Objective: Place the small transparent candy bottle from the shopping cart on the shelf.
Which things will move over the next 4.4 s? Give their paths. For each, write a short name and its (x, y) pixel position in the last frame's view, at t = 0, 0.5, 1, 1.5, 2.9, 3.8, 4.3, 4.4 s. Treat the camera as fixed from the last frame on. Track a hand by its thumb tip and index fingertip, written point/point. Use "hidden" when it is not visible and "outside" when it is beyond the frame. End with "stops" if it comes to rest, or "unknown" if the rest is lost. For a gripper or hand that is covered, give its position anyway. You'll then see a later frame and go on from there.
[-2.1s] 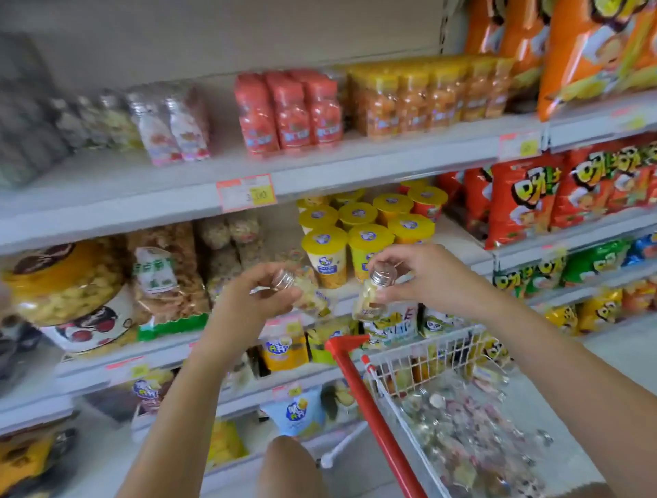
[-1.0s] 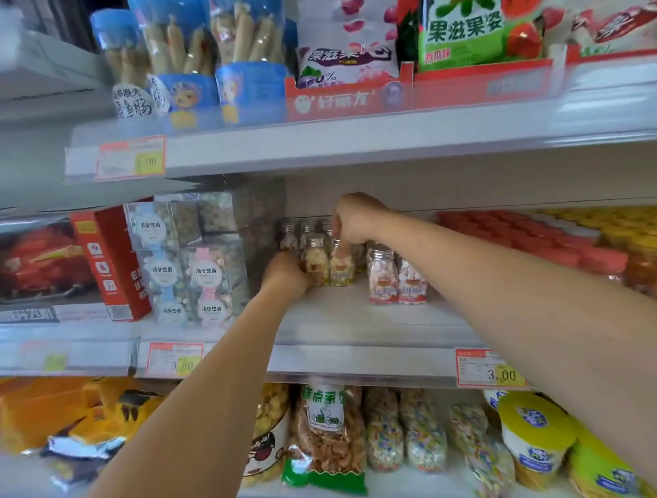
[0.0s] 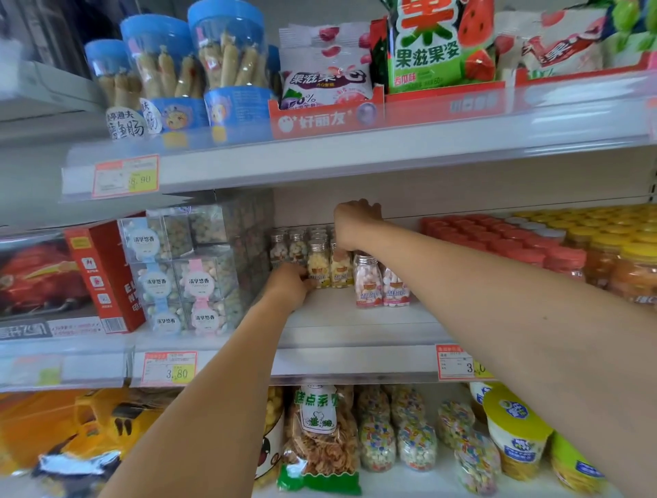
small clear bottle of pink candy: hidden hidden hidden hidden outside (419, 278) (390, 209) (394, 207)
small clear bottle of pink candy: hidden hidden hidden hidden outside (543, 239) (429, 208) (427, 210)
left hand: (315, 277)/(311, 282) (315, 277)/(313, 282) outside outside outside (434, 279)/(417, 274) (394, 217)/(387, 200) (399, 211)/(396, 202)
right hand: (341, 250)/(345, 231) (339, 246)/(353, 251) outside outside outside (550, 246)/(558, 223) (429, 204)/(442, 209) (427, 209)/(436, 211)

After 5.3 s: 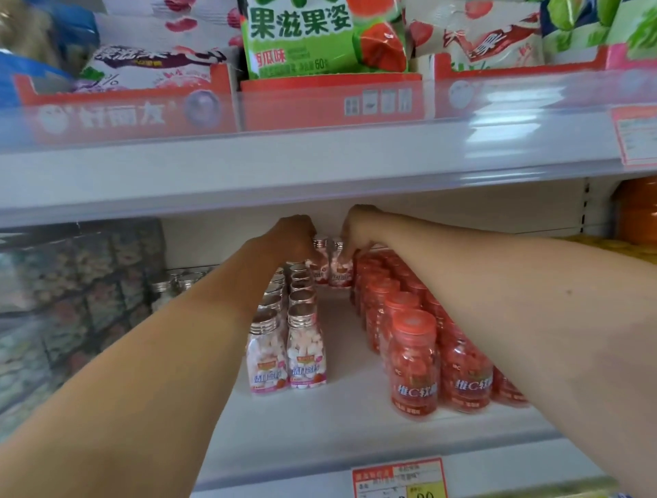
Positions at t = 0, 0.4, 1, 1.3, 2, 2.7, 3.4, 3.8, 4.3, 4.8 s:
small clear bottle of pink candy: (319, 262) (320, 282) (319, 285) (321, 284) hidden hidden hidden hidden hidden hidden
small clear bottle of pink candy: (342, 264) (341, 283) (342, 282) (350, 288) stops
left hand: (326, 256)/(312, 238) (327, 274)/(311, 256) (327, 270)/(303, 265) (323, 260)/(305, 265) outside outside outside outside outside outside
right hand: (332, 263)/(349, 248) (338, 275)/(346, 253) (345, 257)/(344, 249) (352, 262)/(360, 257) outside outside outside outside outside outside

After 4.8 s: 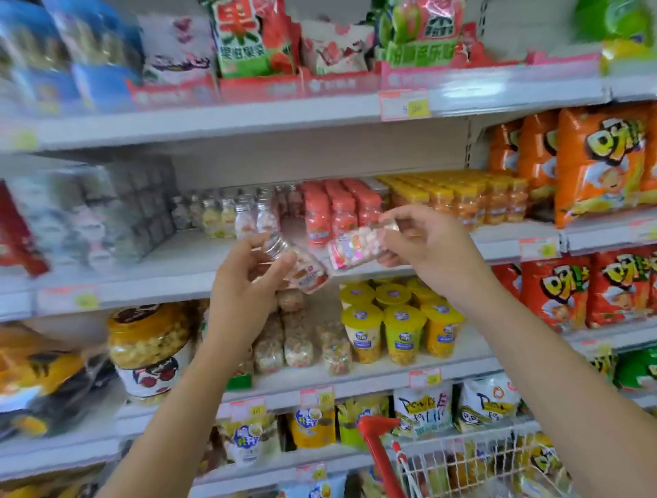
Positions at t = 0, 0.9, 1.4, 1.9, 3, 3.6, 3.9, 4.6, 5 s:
small clear bottle of pink candy: (297, 264) (266, 168) (277, 181) (280, 199) (280, 204) (280, 205) (280, 205) (279, 198) hidden
small clear bottle of pink candy: (360, 245) (297, 172) (295, 174) (293, 185) (292, 202) stops
left hand: (290, 250)/(283, 242) (266, 168)/(257, 167) (279, 175)/(269, 176) (286, 195)/(272, 185) (282, 200)/(273, 190) (273, 193)/(273, 187) (281, 199)/(273, 188) (280, 179)/(272, 182) (320, 214)/(306, 243)
right hand: (379, 235)/(377, 226) (301, 162)/(302, 158) (295, 161)/(301, 159) (291, 176)/(294, 175) (291, 196)/(291, 184) (289, 198)/(289, 185) (294, 200)/(289, 185) (293, 181)/(300, 183) (333, 180)/(360, 201)

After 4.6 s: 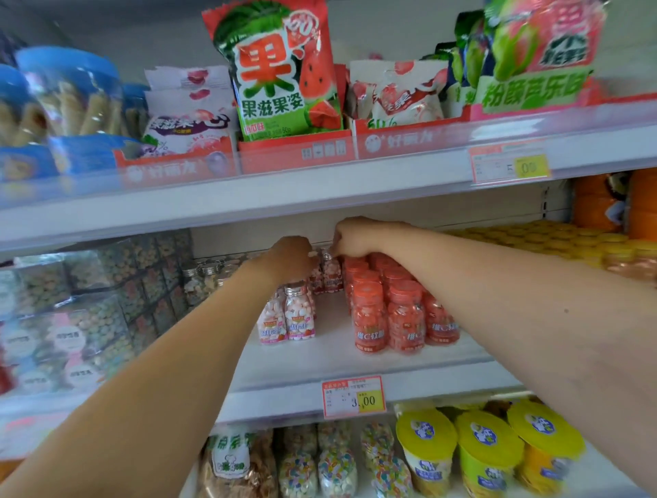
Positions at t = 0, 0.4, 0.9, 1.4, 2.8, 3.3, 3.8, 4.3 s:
small clear bottle of pink candy: hidden hidden hidden hidden (393, 497) (287, 263) (303, 243) (311, 257)
small clear bottle of pink candy: hidden hidden hidden hidden (556, 468) (354, 253) (339, 238) (336, 246)
left hand: (318, 252)/(307, 252) (387, 330)/(366, 372) outside outside (386, 491)/(377, 475) (287, 255)/(269, 246) (297, 237)/(300, 237) (313, 252)/(306, 246)
right hand: (333, 252)/(342, 252) (406, 278)/(454, 316) outside outside (576, 482)/(568, 436) (349, 250)/(364, 239) (333, 227)/(345, 216) (326, 244)/(333, 235)

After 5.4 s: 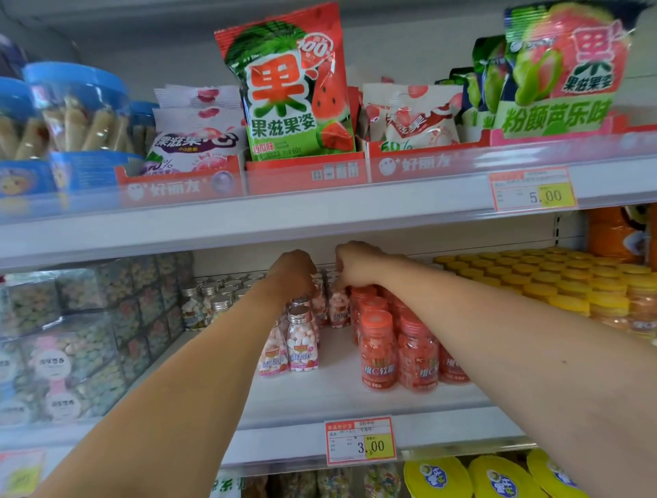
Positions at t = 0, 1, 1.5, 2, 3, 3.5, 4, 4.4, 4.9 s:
small clear bottle of pink candy: (339, 303) (334, 317) stops
small clear bottle of pink candy: hidden hidden hidden hidden outside outside (278, 325) (309, 271) (312, 278)
small clear bottle of pink candy: hidden hidden hidden hidden outside outside (373, 315) (352, 264) (336, 272)
left hand: (314, 287)/(313, 270) outside outside outside outside outside (296, 321)/(264, 325) (320, 276)/(305, 267) (322, 283)/(318, 263)
right hand: (331, 289)/(338, 267) outside outside outside outside outside (374, 313)/(375, 285) (358, 258)/(355, 259) (337, 252)/(339, 246)

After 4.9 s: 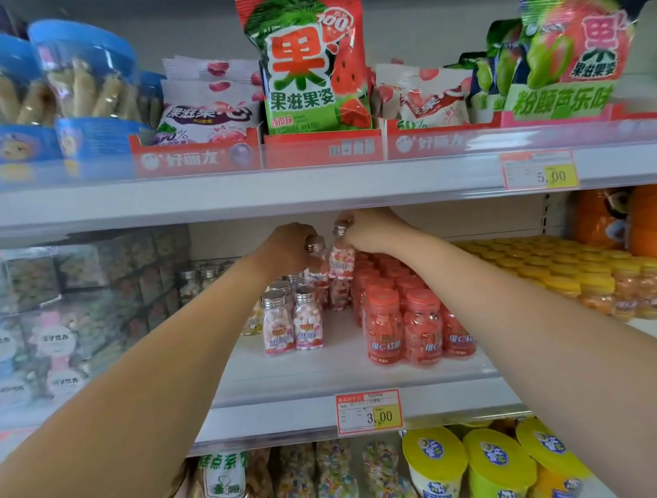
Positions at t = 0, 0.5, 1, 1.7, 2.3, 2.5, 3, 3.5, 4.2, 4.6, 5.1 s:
small clear bottle of pink candy: (317, 260) (319, 281) (324, 298) (318, 287) (318, 287) (318, 287) (318, 287) (318, 287) hidden hidden hidden
small clear bottle of pink candy: (342, 253) (341, 287) (343, 296) (343, 292) (343, 292) (343, 292) (343, 292) (343, 292) hidden hidden hidden
left hand: (326, 265)/(321, 246) (322, 276)/(316, 266) (334, 290)/(318, 278) (288, 348)/(275, 335) (281, 348)/(273, 327) (271, 351)/(270, 343) (248, 356)/(252, 354) (259, 349)/(248, 348) outside unknown
right hand: (343, 234)/(343, 229) (337, 279)/(336, 261) (343, 282)/(338, 266) (309, 337)/(310, 344) (306, 339)/(307, 336) (308, 336)/(309, 333) (311, 336)/(309, 329) (306, 338)/(308, 327) outside outside outside

